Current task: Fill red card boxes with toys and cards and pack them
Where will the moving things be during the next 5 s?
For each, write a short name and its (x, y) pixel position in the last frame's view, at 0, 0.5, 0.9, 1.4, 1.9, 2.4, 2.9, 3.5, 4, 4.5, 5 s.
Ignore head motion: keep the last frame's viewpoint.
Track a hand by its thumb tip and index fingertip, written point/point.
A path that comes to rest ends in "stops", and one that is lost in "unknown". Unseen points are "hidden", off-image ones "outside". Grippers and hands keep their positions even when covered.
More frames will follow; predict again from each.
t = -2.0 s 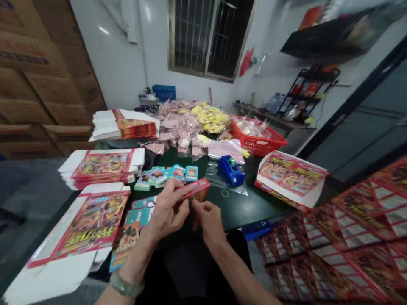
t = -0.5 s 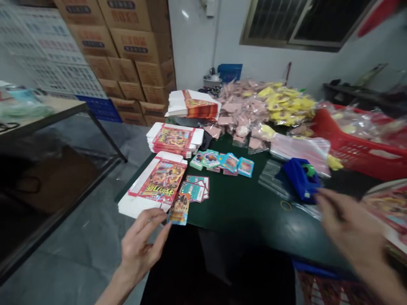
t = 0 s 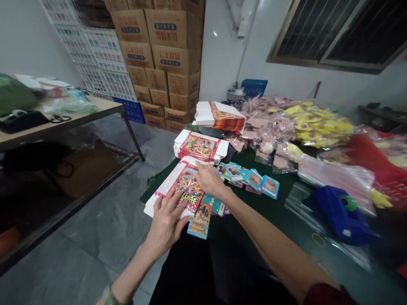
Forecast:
red printed card box: (186, 188) (199, 193) (301, 245) (299, 217) (310, 225) (326, 228) (343, 241) (351, 256) (355, 255) (332, 244) (325, 242)
left hand: (187, 215)/(187, 202) (194, 209)/(178, 181) (281, 229)/(273, 215) (281, 215)/(268, 191) (278, 193)/(280, 196) (288, 200)/(299, 206) (312, 225)/(314, 217) (319, 229)/(321, 228) (303, 236)/(325, 239) (302, 234)/(303, 219) (299, 233)/(299, 218)
right hand: (195, 175)/(195, 167) (199, 172)/(205, 177) (288, 194)/(290, 201) (320, 210)/(338, 199) (324, 218)/(320, 207) (343, 223)/(343, 217) (356, 238)/(345, 232) (359, 249)/(351, 244) (359, 255)/(357, 246) outside/(400, 230) (373, 211)/(369, 213)

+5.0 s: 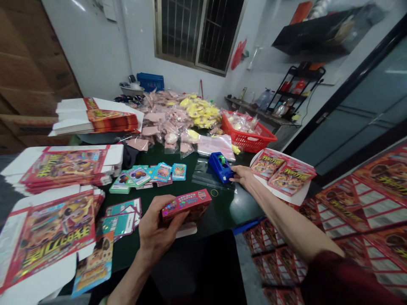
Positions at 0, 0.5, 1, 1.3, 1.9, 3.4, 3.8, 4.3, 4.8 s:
red printed card box: (187, 210) (186, 207) (188, 209) (189, 206) (195, 207) (148, 218) (162, 236) (164, 248) (178, 242)
toy in clear plastic bag: hidden hidden hidden hidden hidden (188, 154) (185, 170) (185, 189) hidden
left hand: (183, 210)/(175, 200) (182, 209)/(174, 201) (187, 212)/(178, 209) (184, 211)/(194, 201) (164, 233)/(144, 207) (146, 218)/(147, 213) (164, 230)/(165, 218) (167, 234)/(168, 223) (178, 250)/(176, 238)
right hand: (231, 163)/(231, 165) (232, 173)/(232, 173) (191, 207)/(191, 220) (191, 208)/(191, 224) (208, 195)/(209, 189) (202, 156)/(192, 151) (206, 179)/(197, 158) (218, 193)/(192, 196) (196, 206)/(186, 188)

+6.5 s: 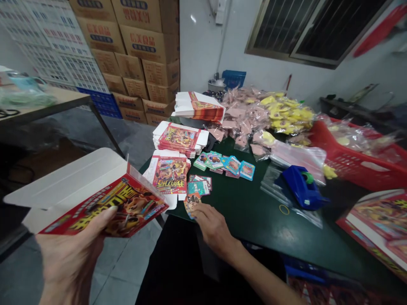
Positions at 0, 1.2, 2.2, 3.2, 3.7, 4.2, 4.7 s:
red printed card box: (105, 206) hidden (154, 219) (204, 221) (191, 220) (176, 219) (157, 217)
bunch of colourful picture cards: (193, 203) (206, 199) (231, 190) (275, 172) (237, 164) (203, 185) (241, 170)
right hand: (198, 217)/(191, 215) (206, 214)/(201, 215) (249, 188)/(246, 197) (285, 177)/(280, 175) (236, 170)/(235, 165) (197, 197)/(203, 194) (253, 165)/(250, 177)

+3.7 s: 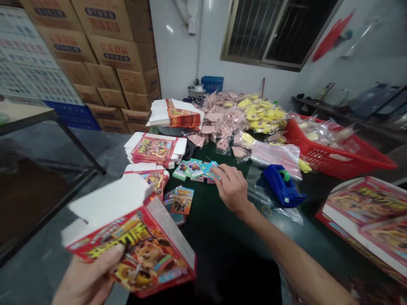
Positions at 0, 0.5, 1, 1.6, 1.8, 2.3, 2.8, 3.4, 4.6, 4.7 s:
red printed card box: (162, 246) (139, 250) (110, 256) (202, 263) (202, 273) (219, 227) (218, 208) (218, 204) (223, 214) (223, 215)
bunch of colourful picture cards: (213, 172) (182, 198) (216, 179) (256, 218) (238, 222) (225, 200) (218, 188) hidden hidden hidden
right hand: (212, 179)/(212, 173) (176, 212)/(183, 207) (227, 173)/(226, 185) (269, 223)/(285, 191) (250, 228)/(251, 199) (216, 240)/(211, 215) (236, 199)/(246, 188) (214, 205)/(221, 193) (248, 212)/(245, 206) (249, 216)/(245, 210)

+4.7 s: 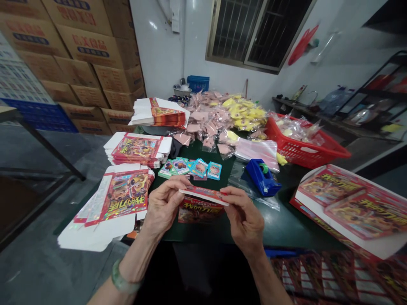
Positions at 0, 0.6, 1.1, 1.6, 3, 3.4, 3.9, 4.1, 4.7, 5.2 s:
red printed card box: (202, 207) (201, 207) (200, 208) (201, 194) (203, 194) (206, 192) (206, 192) (209, 191) (222, 200) (320, 211)
left hand: (186, 193)/(185, 192) (190, 194)/(192, 188) (184, 198)/(190, 196) (202, 196)/(194, 189) (204, 196)/(197, 188) (201, 195)/(199, 191) (200, 196)/(199, 187) (201, 196)/(207, 187) (214, 195)/(209, 177) (290, 197)/(273, 181)
right hand: (227, 206)/(223, 201) (222, 205)/(219, 196) (218, 212)/(213, 203) (256, 188)/(257, 180) (268, 182)/(266, 183) (257, 191)/(255, 194) (214, 191)/(232, 175) (213, 189)/(229, 178) (249, 220)/(254, 193) (383, 235)/(383, 219)

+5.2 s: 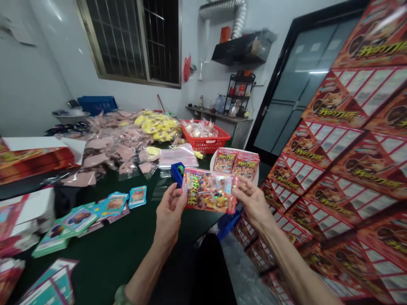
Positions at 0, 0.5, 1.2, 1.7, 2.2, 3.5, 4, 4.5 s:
red printed card box: (210, 191) (218, 167) (230, 161) (229, 168) stops
left hand: (184, 195)/(177, 186) (206, 164)/(194, 153) (219, 157)/(224, 149) (221, 159)/(224, 142) outside outside unknown
right hand: (232, 189)/(234, 177) (242, 167)/(242, 154) (240, 160)/(239, 152) (239, 165)/(242, 155) unknown

